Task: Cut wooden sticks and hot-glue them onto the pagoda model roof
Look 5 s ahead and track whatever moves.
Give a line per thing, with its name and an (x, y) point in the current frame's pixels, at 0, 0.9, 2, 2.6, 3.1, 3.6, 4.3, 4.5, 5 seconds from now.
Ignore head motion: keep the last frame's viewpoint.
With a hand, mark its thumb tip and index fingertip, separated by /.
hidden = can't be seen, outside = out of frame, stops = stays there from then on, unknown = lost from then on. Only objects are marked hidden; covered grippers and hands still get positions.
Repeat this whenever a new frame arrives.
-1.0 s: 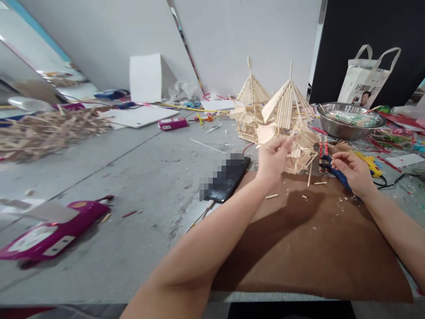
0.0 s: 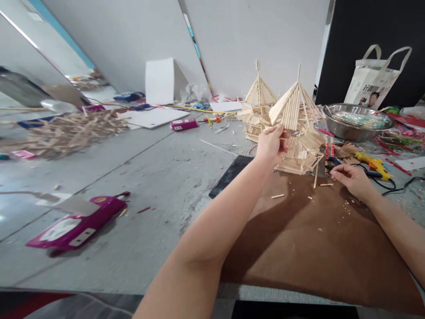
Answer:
yellow hot glue gun: (374, 164) (374, 164) hidden (348, 98) (283, 104) (279, 107) (279, 104) (280, 104) (276, 105)
right hand: (330, 174)/(331, 176) (349, 163)/(349, 165) unknown

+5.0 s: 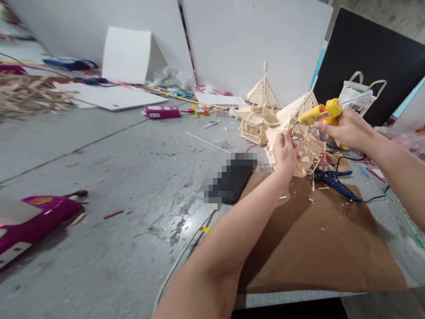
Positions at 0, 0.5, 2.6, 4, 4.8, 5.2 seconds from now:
yellow hot glue gun: (323, 113) (326, 107) hidden (332, 113) stops
right hand: (314, 126)/(325, 133) (315, 118)/(322, 125) unknown

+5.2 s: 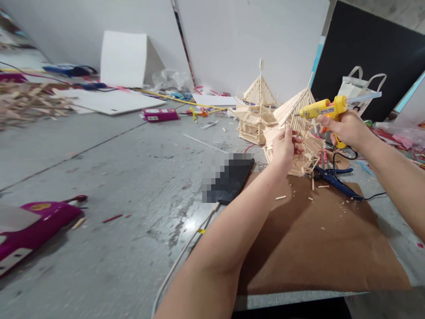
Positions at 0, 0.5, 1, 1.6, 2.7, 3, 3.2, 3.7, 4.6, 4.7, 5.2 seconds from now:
yellow hot glue gun: (326, 110) (324, 113) (333, 109) (354, 118) (359, 166) (359, 168) (359, 169) stops
short wooden stick: (323, 187) (323, 187) (323, 187) (323, 187) (323, 187) (323, 187) (323, 187) (320, 164) (297, 135) stops
left hand: (288, 127)/(296, 133) (288, 128)/(295, 134) (285, 130)/(297, 134) (286, 128)/(297, 134) (311, 168)/(309, 176) (312, 193)/(309, 197) (313, 192)/(311, 196) (318, 169)/(315, 175) (283, 129)/(285, 134) stops
right hand: (317, 119)/(320, 125) (314, 123)/(322, 133) (324, 116)/(327, 127) (345, 121)/(344, 130) (351, 162)/(351, 167) (349, 164)/(349, 166) (337, 170)/(337, 172) (327, 173)/(318, 167) (312, 125)/(314, 128) (313, 127)/(316, 131) (318, 131)/(320, 134)

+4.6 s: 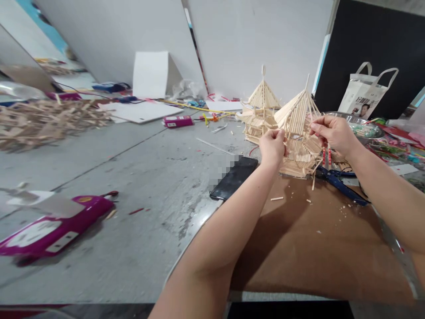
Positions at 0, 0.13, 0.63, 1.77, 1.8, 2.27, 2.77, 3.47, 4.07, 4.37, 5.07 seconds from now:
yellow hot glue gun: (364, 172) (364, 172) (364, 172) (364, 172) (364, 172) (364, 173) (350, 157) (313, 115) stops
right hand: (309, 126)/(312, 129) (311, 128)/(314, 131) (317, 132)/(319, 134) (361, 152)/(363, 155) (363, 156)/(366, 160) (359, 176)/(372, 185) unknown

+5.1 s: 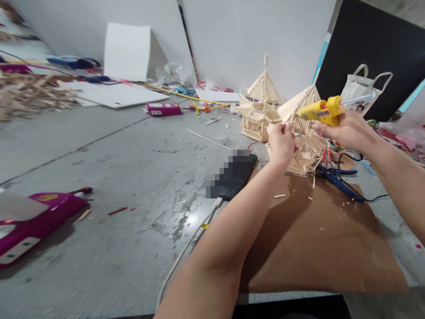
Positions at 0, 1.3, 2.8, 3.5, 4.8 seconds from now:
yellow hot glue gun: (323, 111) (324, 110) (325, 109) (323, 116) (359, 171)
right hand: (314, 127)/(325, 132) (312, 123)/(321, 132) (314, 125)/(322, 130) (314, 131)/(328, 140) (356, 148)/(358, 153)

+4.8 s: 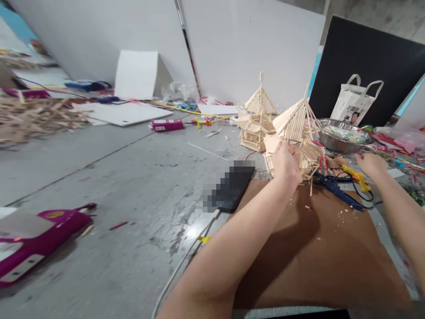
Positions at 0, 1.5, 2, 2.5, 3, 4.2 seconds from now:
left hand: (287, 142)/(290, 141) (273, 133)/(290, 129) (273, 132)/(289, 127) (273, 133)/(289, 128) (273, 133)/(285, 130) (272, 132)/(285, 131)
right hand: (353, 154)/(355, 158) (297, 98)/(298, 102) (298, 99)/(299, 101) (297, 99)/(298, 102) (291, 118)/(307, 90) (287, 127)/(306, 94)

